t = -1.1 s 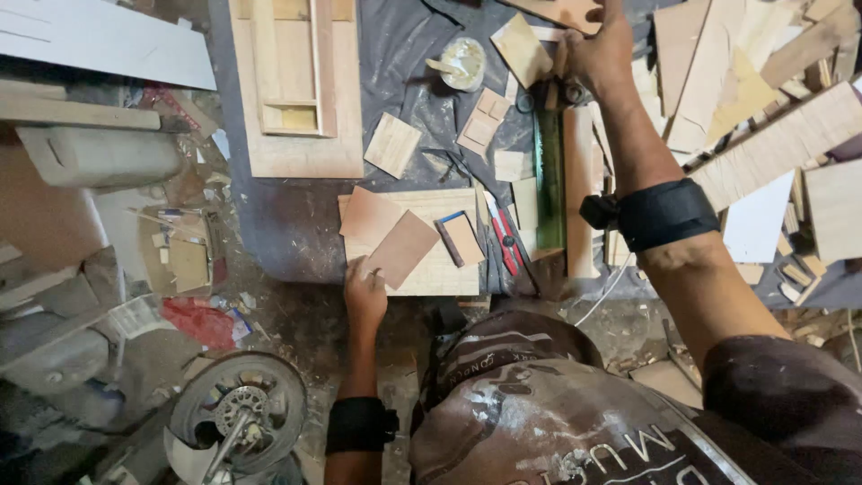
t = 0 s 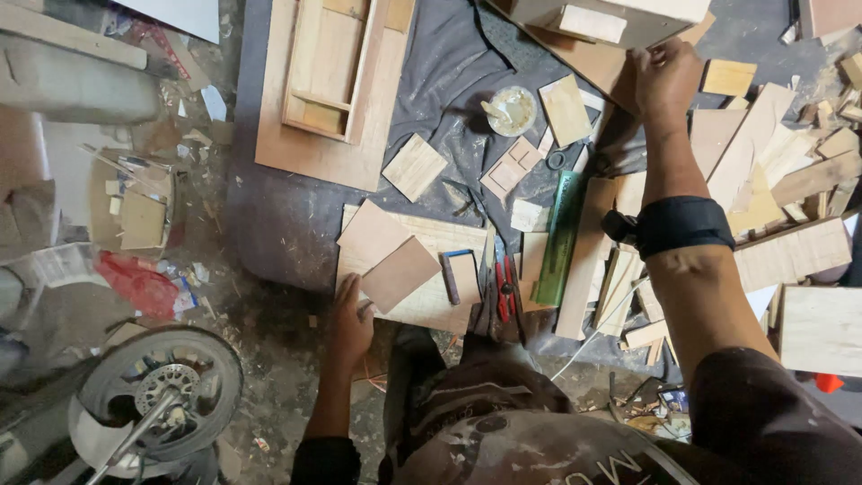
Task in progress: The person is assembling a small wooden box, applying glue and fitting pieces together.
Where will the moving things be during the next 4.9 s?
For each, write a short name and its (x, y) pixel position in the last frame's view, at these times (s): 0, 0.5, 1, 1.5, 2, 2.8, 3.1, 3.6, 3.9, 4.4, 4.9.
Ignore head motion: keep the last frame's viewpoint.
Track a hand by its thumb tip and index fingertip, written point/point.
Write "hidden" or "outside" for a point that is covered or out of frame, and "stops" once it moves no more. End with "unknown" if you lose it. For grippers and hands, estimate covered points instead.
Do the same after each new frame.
round plastic glue tub: (510, 110) (510, 110) (510, 110) (510, 110) (508, 112) (638, 103) (647, 100) hidden hidden hidden hidden
dark-handled scissors: (564, 158) (564, 158) (564, 158) (564, 158) (564, 158) (592, 155) (602, 154) (615, 124) (591, 142) hidden hidden
small wooden panel with raised squares: (512, 167) (512, 167) (512, 167) (545, 180) (556, 189) stops
left hand: (369, 307)/(356, 275) (366, 309)/(354, 278) (366, 308)/(353, 277) (367, 309)/(356, 279) (375, 315)/(362, 284) (384, 309)/(365, 278) (380, 305)/(363, 277) (379, 305)/(362, 276) (374, 301)/(359, 274) (365, 294)/(357, 266) (367, 283)/(357, 252)
right hand: (635, 55)/(649, 56) (609, 83)/(609, 75) (539, 150)/(548, 144) (554, 178)/(565, 163) (494, 136)/(523, 84) (619, 113)/(653, 88) (621, 150)/(639, 137) (630, 154)/(637, 141) (595, 160)/(606, 153) (558, 294)/(580, 265) unknown

